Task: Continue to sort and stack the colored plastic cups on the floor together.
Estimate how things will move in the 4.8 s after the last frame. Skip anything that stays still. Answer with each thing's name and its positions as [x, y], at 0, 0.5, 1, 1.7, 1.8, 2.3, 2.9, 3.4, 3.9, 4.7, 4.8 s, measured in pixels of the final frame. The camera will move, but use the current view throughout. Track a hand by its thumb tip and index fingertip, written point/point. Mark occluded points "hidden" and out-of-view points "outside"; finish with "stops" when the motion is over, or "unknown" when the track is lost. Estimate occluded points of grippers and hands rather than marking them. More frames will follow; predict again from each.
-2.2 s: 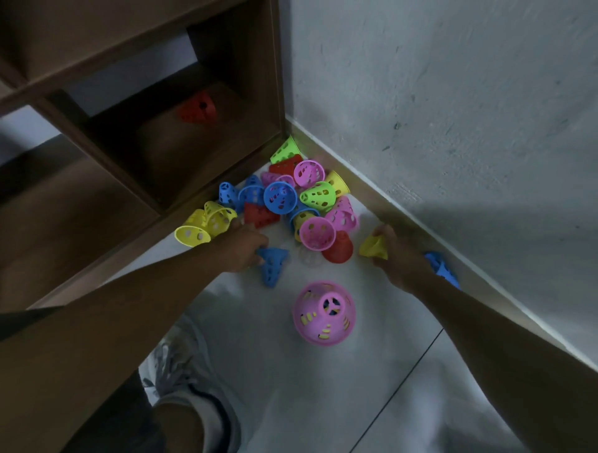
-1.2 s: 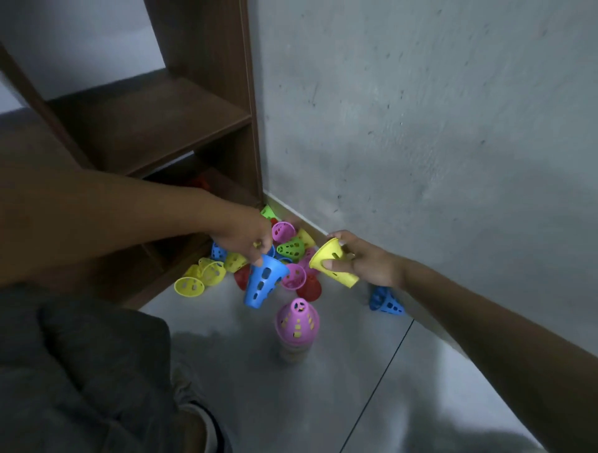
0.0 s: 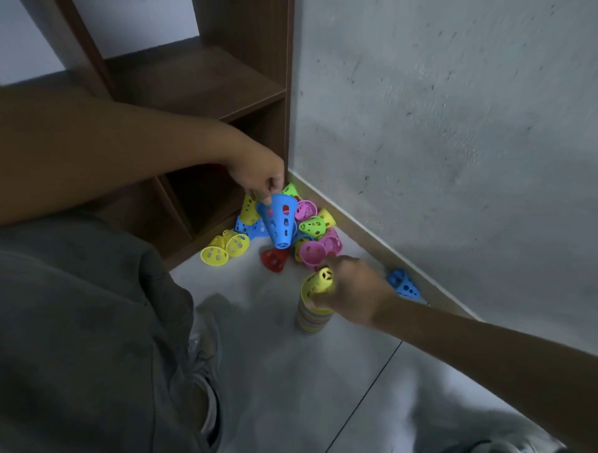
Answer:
blue perforated cup: [279, 219] [314, 207] [332, 218] [322, 287] [322, 287] [321, 305] hidden hidden hidden hidden hidden
yellow perforated cup: [249, 208] [279, 217] [279, 209] [305, 221] [308, 229] [318, 283] [322, 294] stops
pink perforated cup: [313, 253] [313, 253] [313, 253] [313, 253] [313, 253] [313, 253] [313, 253] [313, 253] [313, 253] [321, 241] [323, 241]
left hand: [272, 200]/[263, 200] [298, 195]/[290, 202] [303, 209]/[293, 208] [330, 210]/[318, 222] [331, 218]/[319, 229] [333, 273]/[324, 269] [307, 240]/[291, 240] [279, 243]/[269, 242] [274, 254]/[276, 232] [281, 273]/[269, 255] [287, 267]/[269, 259]
right hand: [306, 302]/[319, 272] [310, 242]/[327, 182] [341, 219]/[344, 195] [320, 295]/[326, 249] [325, 297]/[328, 249] [378, 286]/[376, 250] [362, 273]/[357, 251] [339, 270]/[331, 235] [329, 266]/[315, 236] [323, 268]/[322, 241] [326, 267]/[324, 239]

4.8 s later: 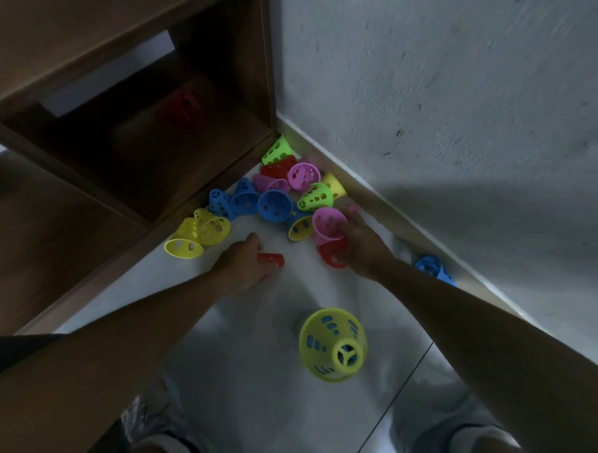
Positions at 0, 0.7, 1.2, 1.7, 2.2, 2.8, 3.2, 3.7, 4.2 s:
red perforated cup: [268, 260] [299, 250] [370, 390] outside outside outside hidden hidden hidden
red perforated cup: [333, 252] [345, 259] [382, 260] [445, 302] [425, 373] [369, 374] [346, 405] stops
pink perforated cup: [330, 223] [350, 224] [387, 222] [473, 246] [443, 304] [406, 297] [420, 301] [465, 268] [482, 250]
pink perforated cup: [349, 214] hidden hidden hidden hidden hidden [355, 314] [334, 262] [350, 315]
left hand: [282, 265]/[258, 253] [312, 224]/[308, 232] [356, 336]/[358, 311] [400, 415]/[383, 316] [435, 239]/[432, 254] [458, 334]/[416, 263] [492, 339]/[411, 227] [354, 216]/[357, 215] [372, 309]/[379, 256]
right hand: [335, 258]/[332, 219] [351, 262]/[347, 235] [375, 272]/[379, 244] [431, 319]/[437, 251] [410, 404]/[417, 322] [348, 411]/[349, 300] [411, 337]/[349, 268] [464, 266]/[449, 252] [482, 255]/[517, 209]

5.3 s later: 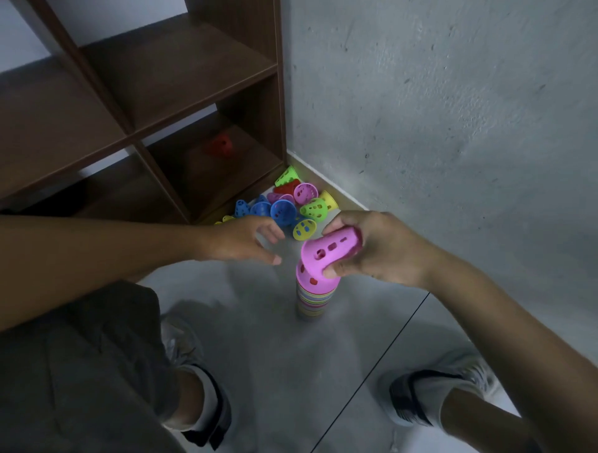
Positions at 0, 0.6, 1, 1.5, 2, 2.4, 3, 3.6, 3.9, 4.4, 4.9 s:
pink perforated cup: [330, 251] [318, 274] [318, 274] [318, 274] [318, 274] [318, 274] [318, 274] [318, 274] hidden hidden hidden
blue perforated cup: [399, 264] [399, 264] [399, 264] [386, 254] [365, 257] [362, 259] [342, 219] [322, 231] [309, 261] [310, 280] [310, 280]
yellow perforated cup: [237, 227] [237, 227] [237, 227] [237, 220] [242, 233] [240, 240] [247, 244] [274, 220] [280, 192] [308, 197] [321, 222]
yellow perforated cup: [221, 233] [221, 233] [221, 233] [229, 186] [224, 199] [219, 214] [218, 236] hidden hidden hidden [298, 196]
left hand: [284, 267]/[285, 240] [231, 247]/[231, 233] [231, 255]/[241, 230] [242, 237]/[231, 221] [253, 241]/[235, 234] [255, 262]/[229, 250] [256, 247]/[231, 255] [289, 221]/[278, 236] [297, 198]/[291, 211] [326, 206]/[313, 186] [349, 252]/[325, 205]
right hand: [326, 276]/[324, 241] [350, 297]/[344, 244] [385, 285]/[394, 255] [381, 277]/[388, 246] [370, 277]/[374, 250] [366, 276]/[371, 249] [362, 234]/[349, 225] [348, 240]/[328, 209] [319, 271]/[301, 229] [345, 241]/[336, 201] [334, 206]/[330, 191]

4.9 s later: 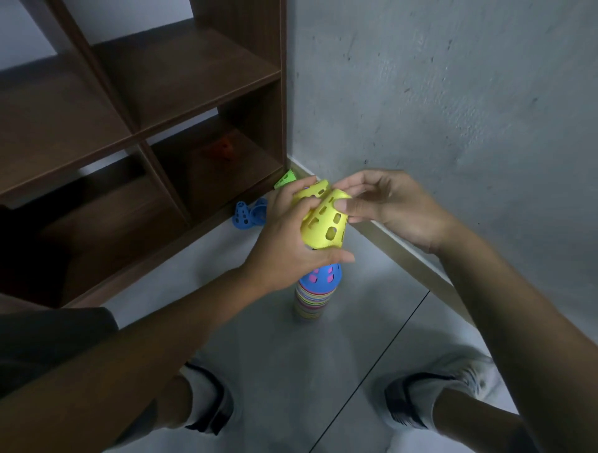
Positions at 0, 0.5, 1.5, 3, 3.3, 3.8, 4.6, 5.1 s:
yellow perforated cup: [326, 221] [322, 259] [320, 267] hidden hidden hidden hidden hidden
yellow perforated cup: [311, 192] [292, 203] [332, 214] [269, 242] stops
tall stack of multicolored cups: [314, 295] [314, 295] [314, 295] [271, 276] stops
red perforated cup: [221, 149] [221, 149] [221, 149] [221, 149] [221, 149] [221, 149] [223, 158] [229, 182]
blue perforated cup: [283, 213] [283, 213] [283, 213] [283, 213] [283, 213] [283, 213] [283, 211] [293, 190]
green perforated cup: [314, 213] [314, 213] [314, 213] [314, 213] [314, 213] [314, 213] [302, 197] [283, 194]
left hand: [352, 252]/[328, 207] [285, 179]/[304, 194] [295, 189]/[303, 194] [232, 222]/[232, 222] [230, 220]/[229, 219] [233, 186]/[230, 161] [232, 180]/[217, 161] [233, 180]/[227, 188]
right hand: [338, 207]/[334, 193] [327, 253]/[326, 231] [332, 208]/[340, 202] [261, 283]/[263, 237] [292, 281]/[273, 237] [295, 231]/[288, 207] [288, 225]/[289, 211] [291, 210]/[304, 190]

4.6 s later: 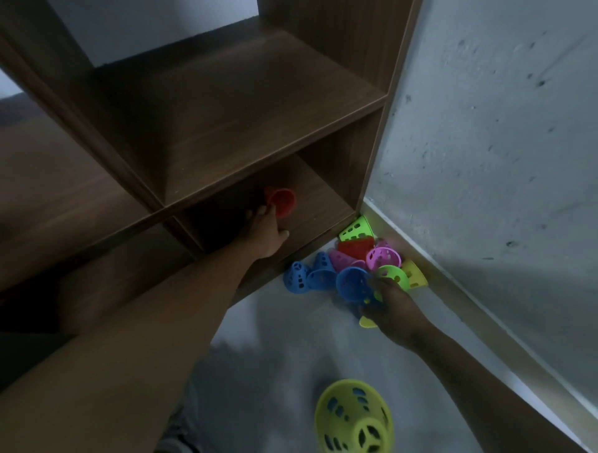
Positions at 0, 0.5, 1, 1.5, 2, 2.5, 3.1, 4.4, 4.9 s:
red perforated cup: [279, 201] [288, 250] [310, 286] [356, 314] [385, 285] [353, 300] [345, 372] [355, 436] [355, 436]
blue perforated cup: [354, 284] [384, 278] [466, 334] [459, 360] [488, 442] outside outside hidden hidden
green perforated cup: [391, 278] [378, 311] stops
left hand: [288, 231]/[271, 202] [294, 248]/[283, 253] [304, 243]/[301, 283] [346, 265]/[325, 300] [353, 262]/[357, 260] [324, 271]/[340, 273] [341, 430]/[366, 345] [303, 328]/[302, 300] [301, 305]/[303, 275]
right hand: [361, 308]/[361, 282] [379, 309]/[399, 276] [439, 351]/[477, 321] [449, 385]/[466, 333] outside/[459, 382] outside/[346, 416] [440, 369]/[438, 357] [352, 344]/[351, 320] [348, 341]/[354, 303]

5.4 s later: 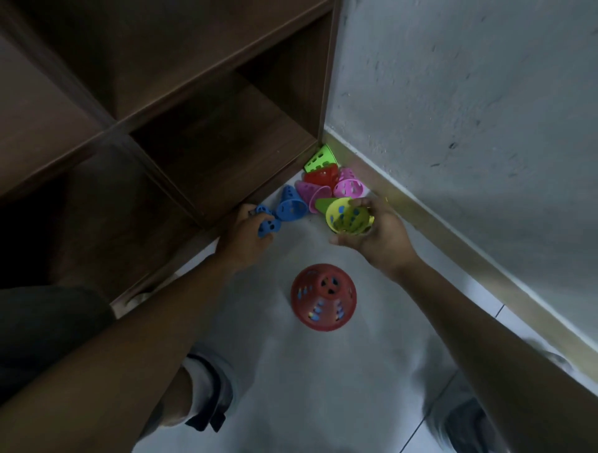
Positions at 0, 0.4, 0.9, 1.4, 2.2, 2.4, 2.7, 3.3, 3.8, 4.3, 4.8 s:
nested blue and yellow cups: [349, 218] [386, 226] [414, 280] [419, 293] [326, 294] [322, 297] [325, 298] hidden hidden hidden hidden
blue perforated cup: [264, 222] [267, 226] [284, 199] [293, 201] [267, 175] [279, 181] [312, 230] [330, 296] [329, 301] stops
blue perforated cup: [291, 205] [291, 205] [291, 205] [291, 205] [291, 205] [291, 205] [291, 205] [291, 205] [291, 205] [279, 202] [279, 202]
left hand: [270, 236]/[268, 220] [273, 236]/[272, 223] [298, 192]/[282, 182] [294, 197]/[280, 179] [269, 159]/[249, 113] [286, 175]/[272, 139] [330, 238]/[335, 192] [331, 316]/[348, 270] [282, 228]/[289, 218] [283, 206]/[276, 189] [282, 209]/[274, 194]
right hand: [330, 241]/[353, 207] [363, 232]/[389, 211] [404, 297]/[383, 253] [397, 347]/[387, 242] [313, 331]/[314, 266] [314, 339]/[314, 282] [363, 315]/[349, 249] [379, 267]/[378, 234] [354, 242]/[359, 224] [321, 223]/[332, 185] [304, 218]/[313, 192]

